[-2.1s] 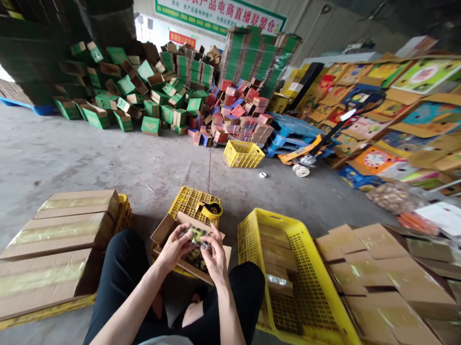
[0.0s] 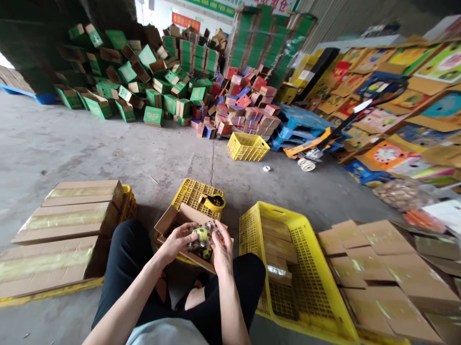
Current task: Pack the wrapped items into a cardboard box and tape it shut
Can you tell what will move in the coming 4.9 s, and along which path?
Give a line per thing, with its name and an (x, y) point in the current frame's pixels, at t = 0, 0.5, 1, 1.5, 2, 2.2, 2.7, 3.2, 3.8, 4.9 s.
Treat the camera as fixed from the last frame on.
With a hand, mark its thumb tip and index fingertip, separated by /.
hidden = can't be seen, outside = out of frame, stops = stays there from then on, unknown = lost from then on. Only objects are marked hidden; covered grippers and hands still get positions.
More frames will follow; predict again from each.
plastic-wrapped yellow-green item: (202, 233) (191, 238) (193, 239) (200, 235) (204, 232) (205, 232) (205, 231) (202, 231) (203, 229) (188, 229)
left hand: (197, 234)/(198, 224) (185, 233)/(182, 232) (186, 234)/(183, 232) (193, 230)/(196, 227) (194, 228)/(195, 225) (193, 226)/(194, 224) (195, 229)/(193, 228) (199, 236)/(198, 225) (192, 235)/(198, 222) (186, 234)/(188, 219)
right hand: (214, 230)/(216, 221) (200, 239)/(201, 239) (200, 234)/(201, 236) (213, 229)/(212, 222) (218, 226)/(217, 226) (218, 226)/(218, 226) (218, 227)/(217, 226) (217, 229)/(216, 223) (214, 229)/(215, 224) (207, 238)/(203, 231)

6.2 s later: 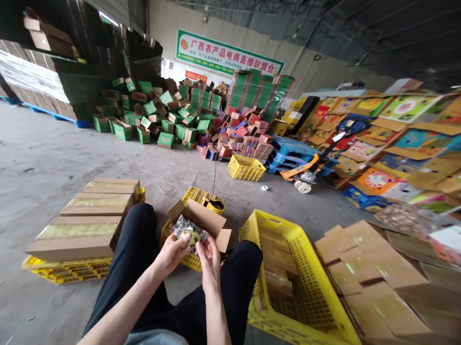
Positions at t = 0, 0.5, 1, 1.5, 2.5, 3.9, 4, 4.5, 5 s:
plastic-wrapped yellow-green item: (189, 234) (201, 231) (199, 225) (192, 229) (210, 223) (208, 218) (208, 218) (206, 221) (205, 223)
left hand: (191, 234)/(189, 232) (200, 223)/(201, 219) (201, 212)/(200, 215) (198, 215)/(194, 218) (206, 215)/(207, 215) (205, 210)/(206, 212) (205, 209)/(205, 211) (201, 204)/(204, 210) (204, 213)/(203, 209)
right hand: (199, 241)/(202, 232) (209, 228)/(211, 223) (210, 225)/(206, 225) (208, 239)/(204, 235) (219, 213)/(216, 212) (218, 210)/(216, 211) (216, 211)/(215, 212) (215, 213)/(214, 214) (214, 215)/(212, 213)

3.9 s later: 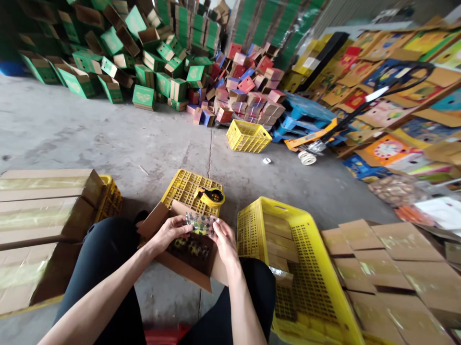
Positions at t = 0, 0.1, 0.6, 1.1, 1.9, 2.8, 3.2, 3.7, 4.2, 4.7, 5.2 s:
plastic-wrapped yellow-green item: (200, 224) (201, 224) (197, 229) (197, 231) (181, 240) stops
yellow and black tape dispenser: (212, 197) (212, 197) (212, 197) (212, 197) (212, 197) (210, 194) (214, 195) (209, 231) (204, 232) (206, 235) (208, 237)
left hand: (193, 227)/(195, 223) (193, 226)/(195, 221) (187, 213)/(194, 215) (193, 230)/(192, 216) (187, 226)/(186, 219) (191, 217)/(192, 213) (189, 206)/(191, 205) (181, 214)/(189, 215) (179, 214)/(181, 217) (179, 220)/(184, 221) (182, 220)/(179, 221)
right hand: (214, 223)/(212, 218) (212, 224)/(210, 220) (210, 229)/(208, 227) (209, 228)/(206, 222) (193, 248)/(189, 239) (205, 203)/(209, 196) (214, 195)/(216, 198) (209, 233)/(218, 232) (202, 234)/(216, 235) (203, 237)/(223, 238) (204, 238)/(225, 239)

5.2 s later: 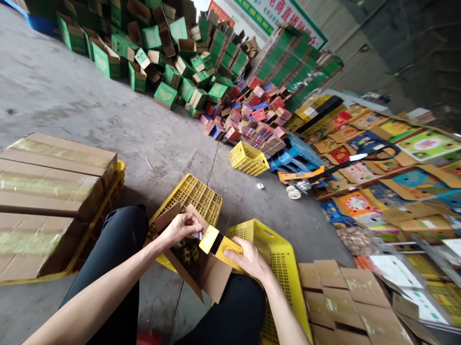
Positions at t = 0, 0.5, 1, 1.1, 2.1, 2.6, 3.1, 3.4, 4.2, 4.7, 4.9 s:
yellow and black tape dispenser: (223, 248) (222, 248) (233, 251) (238, 254) (210, 207) (214, 204) (211, 197) (212, 195) (225, 202) (206, 210) (208, 209)
strip of clear tape: (197, 235) (197, 236) (194, 230) (192, 229) (192, 207) (192, 206) (188, 202) (179, 199) (196, 216) (190, 200) (194, 204)
left hand: (206, 228)/(198, 227) (207, 231)/(203, 234) (202, 221)/(200, 228) (200, 219)/(198, 226) (197, 209)/(198, 207) (196, 202)/(194, 203) (190, 193)/(190, 196) (183, 188)/(183, 189) (202, 214)/(200, 216) (188, 187)/(195, 197) (191, 188)/(199, 203)
right hand: (222, 249)/(237, 254) (221, 249)/(236, 253) (232, 253)/(240, 259) (235, 254)/(243, 260) (207, 207)/(216, 212) (211, 207)/(222, 208) (204, 199)/(217, 196) (209, 200)/(220, 198) (220, 200)/(227, 203) (204, 214)/(206, 212) (206, 204)/(204, 208)

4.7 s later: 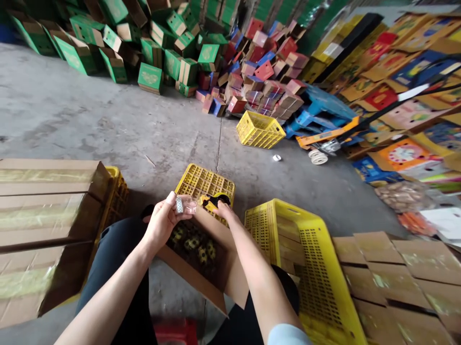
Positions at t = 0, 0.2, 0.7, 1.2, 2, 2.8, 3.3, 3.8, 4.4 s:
plastic-wrapped yellow-green item: (192, 243) (192, 243) (192, 243) (192, 243) (217, 258) (214, 265) (214, 260) (219, 261) (224, 259)
strip of clear tape: (183, 205) (188, 209) (203, 233) (190, 234) (194, 222) (202, 229) (202, 229) (203, 230) (208, 231)
left hand: (174, 189)/(190, 198) (180, 190)/(194, 206) (190, 214)/(205, 226) (182, 225)/(200, 224) (180, 202)/(200, 212) (185, 212)/(207, 222) (186, 211)/(208, 220) (188, 213)/(209, 222) (193, 216)/(212, 223)
right hand: (213, 207)/(216, 203) (212, 198)/(211, 201) (230, 235)/(227, 237) (213, 257)/(214, 247) (225, 259)/(221, 253) (225, 271)/(220, 259) (228, 263)/(220, 250) (224, 283)/(223, 249) (235, 255)/(228, 246)

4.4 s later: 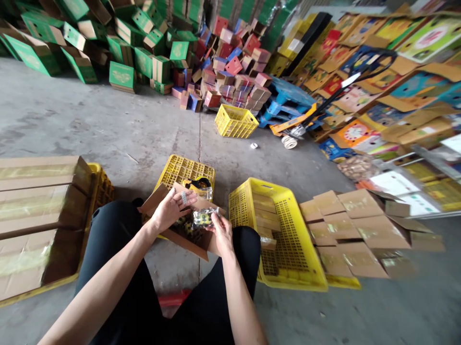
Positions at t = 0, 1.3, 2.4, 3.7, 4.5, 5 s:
plastic-wrapped yellow-green item: (205, 218) (201, 229) (206, 230) (204, 221) (199, 220) (191, 227)
strip of clear tape: (189, 197) (194, 202) (198, 205) (192, 198) (185, 192) (182, 193)
left hand: (175, 186)/(192, 190) (183, 192)/(196, 195) (185, 195)/(200, 199) (180, 190)/(192, 193) (173, 186)/(186, 184) (175, 189)/(184, 182)
right hand: (212, 213)/(209, 211) (213, 214)/(210, 212) (214, 212)/(211, 216) (218, 211)/(216, 214) (207, 214)/(205, 213) (191, 238)/(194, 221)

